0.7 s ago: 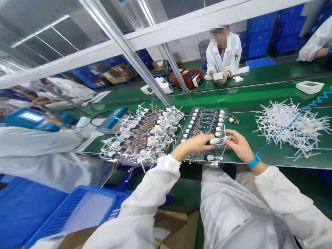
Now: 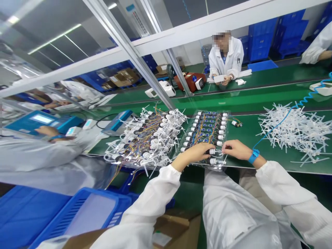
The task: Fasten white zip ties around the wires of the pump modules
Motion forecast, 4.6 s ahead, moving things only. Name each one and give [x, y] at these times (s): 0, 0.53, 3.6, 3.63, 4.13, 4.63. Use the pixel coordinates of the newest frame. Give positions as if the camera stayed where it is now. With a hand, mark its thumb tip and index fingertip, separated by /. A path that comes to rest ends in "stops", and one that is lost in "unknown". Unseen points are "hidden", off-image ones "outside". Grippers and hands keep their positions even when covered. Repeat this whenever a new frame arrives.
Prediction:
black and white pump module with wires: [235, 123] [235, 123] [241, 131] [241, 131] [240, 134] [245, 148]
right hand: [222, 151]/[223, 154] [222, 153]/[224, 156] [240, 134]/[238, 134] [240, 134]/[238, 134] [240, 136]/[238, 136] [251, 152]/[243, 151]

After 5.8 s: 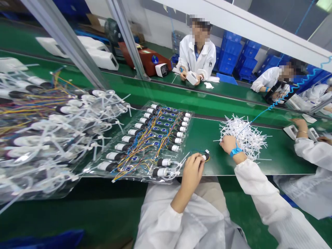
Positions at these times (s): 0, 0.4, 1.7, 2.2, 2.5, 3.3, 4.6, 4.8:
black and white pump module with wires: [204, 157] [205, 159] [208, 160] [211, 163] stops
white branched tube tie: hidden [222, 137] [219, 151] [223, 149] [221, 148] [223, 150] [223, 146] [222, 145]
left hand: [202, 161]/[205, 162] [203, 164]/[205, 163] [205, 163]/[203, 154] [204, 165]/[210, 161] [205, 162]/[210, 158] [206, 161]/[208, 153] [206, 155]/[208, 147] [210, 157]/[210, 151]
right hand: [222, 143]/[222, 143] [222, 137]/[222, 140] [218, 152]/[218, 155] [221, 150]/[221, 150] [221, 150]/[223, 146] [222, 149]/[222, 150] stops

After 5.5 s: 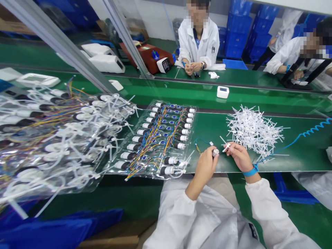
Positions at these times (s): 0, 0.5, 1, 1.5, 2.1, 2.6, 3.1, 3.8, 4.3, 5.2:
white branched tube tie: [226, 145] [223, 148] [224, 150] [221, 149] [227, 147] [237, 140] [229, 145] [232, 146] [229, 141] [229, 146]
left hand: [216, 154]/[217, 149] [218, 156]/[220, 155] [217, 154]/[221, 155] [217, 155]/[222, 156] [216, 157]/[216, 148] [216, 156]/[215, 150] [217, 157]/[218, 153] stops
right hand: [229, 148]/[229, 153] [226, 150]/[225, 155] [230, 149]/[224, 156] [218, 154]/[215, 150] [225, 148]/[225, 149] [234, 141]/[237, 140] [221, 151]/[224, 151] [227, 147]/[227, 148] [227, 146]/[225, 146] [221, 152]/[222, 152]

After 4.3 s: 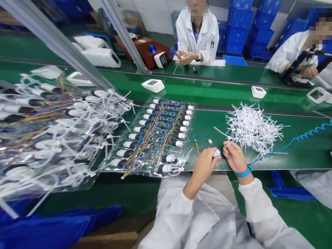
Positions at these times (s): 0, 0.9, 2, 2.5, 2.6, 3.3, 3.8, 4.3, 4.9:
white branched tube tie: [228, 138] [228, 144] [225, 146] [224, 147] [224, 147] [224, 148] [222, 152] [224, 147] [223, 149]
left hand: [218, 155]/[218, 151] [217, 154]/[218, 152] [216, 154]/[217, 155] [217, 155]/[217, 155] [217, 155]/[217, 154] [217, 156]/[217, 153] [217, 158]/[216, 158] [217, 155]/[216, 153] [215, 156]/[214, 152]
right hand: [227, 144]/[224, 144] [220, 149]/[221, 150] [218, 151]/[218, 153] [216, 151]/[217, 153] [216, 152]/[217, 153] [217, 151]/[217, 154] [217, 153]/[215, 156] [217, 152]/[217, 152] [216, 153]/[216, 156]

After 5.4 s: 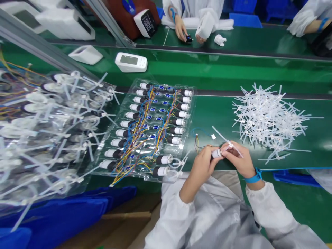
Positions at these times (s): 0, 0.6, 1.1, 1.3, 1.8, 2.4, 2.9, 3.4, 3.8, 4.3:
white branched tube tie: [230, 145] [238, 156] [236, 153] [237, 153] [230, 152] stops
left hand: [220, 156]/[219, 152] [225, 160]/[226, 152] [212, 140]/[217, 132] [213, 140]/[216, 135] [218, 143]/[217, 142] [218, 144]/[219, 143] [218, 144]/[219, 144] [219, 145]/[220, 145] [221, 146]/[221, 146] [218, 144]/[220, 143]
right hand: [221, 152]/[222, 154] [232, 142]/[230, 134] [231, 137]/[232, 131] [232, 136]/[231, 134] [223, 143]/[220, 142] [223, 144]/[220, 145] [222, 145]/[219, 146] [222, 146]/[220, 147] [222, 145]/[220, 147] [223, 144]/[222, 143]

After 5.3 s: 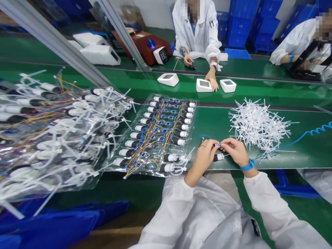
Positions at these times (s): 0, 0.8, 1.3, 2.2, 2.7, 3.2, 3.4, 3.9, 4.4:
black and white pump module with wires: [218, 157] [219, 156] [218, 158] [211, 143] [153, 127] [177, 147] stops
white branched tube tie: [227, 154] [231, 151] [232, 154] [205, 122] [174, 107] [192, 148] [193, 148] [191, 151] [190, 148]
left hand: [217, 145]/[219, 145] [219, 147]/[220, 145] [222, 161]/[221, 148] [209, 139]/[215, 135] [171, 134]/[170, 128] [173, 150]/[180, 148] [174, 151]/[181, 147] [176, 151]/[187, 147] [179, 150]/[186, 149]
right hand: [221, 145]/[220, 145] [232, 136]/[227, 135] [240, 148]/[235, 147] [243, 145]/[239, 143] unknown

